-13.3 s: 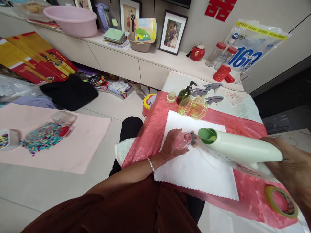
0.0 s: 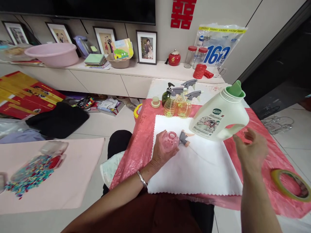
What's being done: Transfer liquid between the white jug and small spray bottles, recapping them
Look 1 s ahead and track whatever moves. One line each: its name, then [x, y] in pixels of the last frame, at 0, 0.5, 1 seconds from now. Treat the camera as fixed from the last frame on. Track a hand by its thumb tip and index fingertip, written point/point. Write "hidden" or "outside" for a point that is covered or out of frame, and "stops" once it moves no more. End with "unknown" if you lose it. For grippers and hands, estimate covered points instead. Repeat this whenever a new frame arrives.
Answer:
grey and pink spray head: [184, 138] [182, 139] [256, 133]
right hand: [232, 134]/[241, 130] [184, 146]/[185, 145] [242, 149]/[250, 139]

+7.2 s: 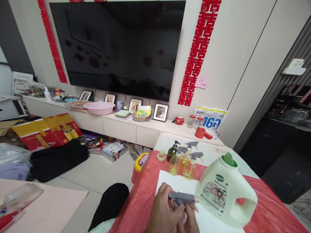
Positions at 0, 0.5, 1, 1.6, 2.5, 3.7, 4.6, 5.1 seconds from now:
pink spray bottle: hidden hidden hidden hidden [175, 217] outside hidden hidden
grey and pink spray head: [183, 198] [183, 198] [183, 199] [182, 199] [185, 197] outside hidden hidden
left hand: [177, 207]/[174, 200] [177, 208]/[171, 200] [177, 210]/[174, 204] [178, 208]/[174, 199] outside/[171, 197] outside [168, 224]/[171, 213] [169, 223]/[173, 214]

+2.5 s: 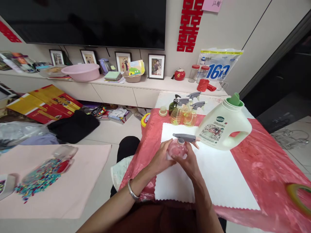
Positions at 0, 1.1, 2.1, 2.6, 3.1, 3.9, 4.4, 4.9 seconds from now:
pink spray bottle: [177, 150] [197, 173] hidden hidden hidden hidden hidden hidden
grey and pink spray head: [185, 138] [228, 176] hidden hidden hidden [247, 112] stops
yellow ribbed spray bottle: [177, 115] [177, 115] [177, 115] [177, 115] [177, 115] [176, 116] [174, 150] [173, 149]
left hand: [179, 161]/[173, 139] [201, 196]/[197, 156] [172, 154]/[174, 148] [173, 154]/[175, 149] [172, 154]/[175, 150] [172, 154]/[175, 145] [180, 163]/[168, 139] [181, 155]/[174, 148]
right hand: [173, 153]/[177, 140] [196, 182]/[208, 158] unknown

